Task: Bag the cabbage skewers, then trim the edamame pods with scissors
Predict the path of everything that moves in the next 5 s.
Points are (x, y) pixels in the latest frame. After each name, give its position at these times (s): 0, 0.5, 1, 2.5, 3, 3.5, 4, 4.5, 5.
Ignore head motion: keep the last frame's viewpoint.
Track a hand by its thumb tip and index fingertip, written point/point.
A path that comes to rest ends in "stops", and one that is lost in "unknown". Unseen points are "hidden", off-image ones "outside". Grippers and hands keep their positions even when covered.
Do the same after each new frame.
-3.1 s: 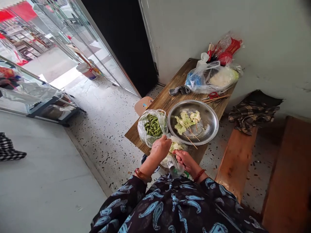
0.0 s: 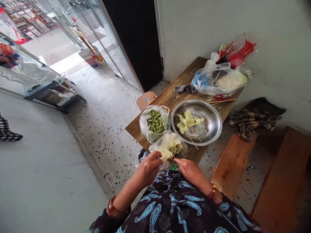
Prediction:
cabbage skewer: (195, 121) (195, 121) (195, 121) (199, 122) (201, 117) (203, 111) (197, 125) (191, 132) (188, 131)
thin clear plastic bag for skewers: (168, 149) (168, 146) (171, 147) (174, 148) (173, 149) (178, 149) (178, 155) stops
left hand: (157, 163)/(163, 166) (165, 164)/(170, 166) (165, 159)/(169, 160) (168, 159)/(170, 160) (168, 161)/(169, 161) (167, 152)/(170, 148) (180, 126)/(181, 120) (176, 127)/(178, 121) (172, 126)/(178, 122)
right hand: (182, 165)/(174, 160) (176, 164)/(170, 160) (195, 140)/(190, 141) (198, 129)/(200, 127) unknown

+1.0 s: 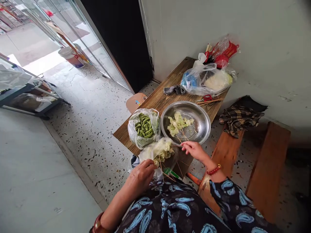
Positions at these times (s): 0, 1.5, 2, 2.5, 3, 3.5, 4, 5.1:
cabbage skewer: (184, 122) (189, 125) (190, 121) (191, 116) (182, 135) (175, 144) (172, 142) (175, 165)
thin clear plastic bag for skewers: (158, 156) (161, 157) (161, 158) (165, 159) (165, 166) (165, 166) (165, 166) (161, 161)
left hand: (153, 170)/(158, 170) (156, 170)/(158, 170) (155, 171)/(158, 171) (154, 163)/(157, 158) (162, 138)/(166, 130) (158, 139)/(162, 131) (155, 138)/(163, 131) (150, 166)/(153, 169)
right hand: (184, 145)/(180, 146) (188, 132)/(190, 129) unknown

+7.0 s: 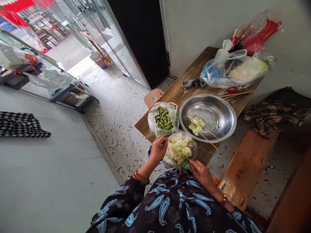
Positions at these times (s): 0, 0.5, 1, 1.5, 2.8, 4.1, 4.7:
thin clear plastic bag for skewers: (180, 149) (177, 148) (179, 147) (181, 144) (192, 152) stops
left hand: (166, 142)/(168, 143) (165, 142)/(168, 142) (170, 142)/(170, 138) (173, 134)/(172, 138) (179, 120)/(181, 116) (194, 128)/(190, 123) (188, 118)/(187, 120)
right hand: (191, 166)/(186, 160) (185, 163)/(180, 157) (183, 160)/(178, 153) (183, 157)/(178, 150) (206, 141)/(201, 137) (198, 147)/(190, 145) (197, 146)/(190, 143)

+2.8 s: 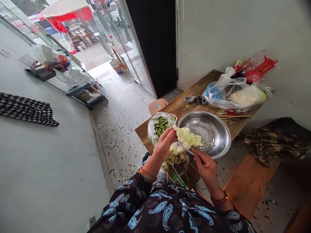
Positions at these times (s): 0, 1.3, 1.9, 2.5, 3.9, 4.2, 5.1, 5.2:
cabbage skewer: (188, 137) (184, 143) (183, 142) (185, 143) (187, 143) (186, 146) (182, 148) (184, 146)
left hand: (173, 132)/(176, 129) (184, 141)/(181, 136) (180, 132)/(179, 133) (183, 135)/(183, 136) (184, 138)/(183, 136) (185, 145)/(183, 140) (179, 138)/(178, 139) (172, 137)/(173, 135)
right hand: (195, 156)/(192, 151) (186, 159)/(181, 157) (185, 158)/(181, 155) (188, 157)/(182, 156) (187, 158)/(182, 158) (187, 159)/(183, 165) (186, 159)/(181, 161) (189, 158)/(185, 160)

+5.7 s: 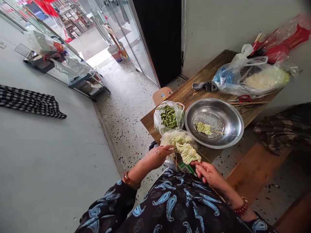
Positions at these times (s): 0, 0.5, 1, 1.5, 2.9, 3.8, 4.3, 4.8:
cabbage skewer: (188, 153) (177, 156) (172, 151) (172, 147) hidden hidden hidden hidden
cabbage skewer: (204, 128) (204, 128) (204, 128) (204, 128) (198, 127) (180, 138) (184, 141) (183, 141)
thin clear plastic bag for skewers: (177, 145) (173, 148) (172, 147) (174, 144) (174, 157) stops
left hand: (165, 155)/(177, 152) (163, 156)/(165, 162) (164, 161)/(167, 164) (165, 160)/(169, 162) (170, 129)/(171, 127) (179, 126)/(177, 129) (183, 130)/(179, 133) (182, 129)/(181, 131)
right hand: (195, 165)/(192, 168) (184, 168)/(185, 174) (172, 157)/(172, 162) (172, 154)/(173, 160) (203, 138)/(199, 143) (185, 150)/(181, 152) (188, 152)/(183, 155) (188, 150)/(185, 155)

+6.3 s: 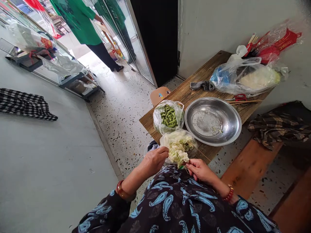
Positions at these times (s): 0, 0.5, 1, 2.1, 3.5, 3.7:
cabbage skewer: (178, 154) (173, 154) (177, 145) hidden hidden hidden
thin clear plastic bag for skewers: (177, 146) (177, 146) (178, 145) (182, 150) (167, 150) (163, 151)
left hand: (165, 157)/(168, 160) (167, 160)/(169, 163) (170, 163)/(176, 157) (168, 165)/(169, 170) (167, 155)/(170, 153) (161, 155)/(162, 160)
right hand: (184, 163)/(190, 172) (177, 162)/(179, 168) (192, 145)/(188, 146) (199, 139)/(197, 140) (167, 154)/(170, 160) (167, 151)/(165, 149)

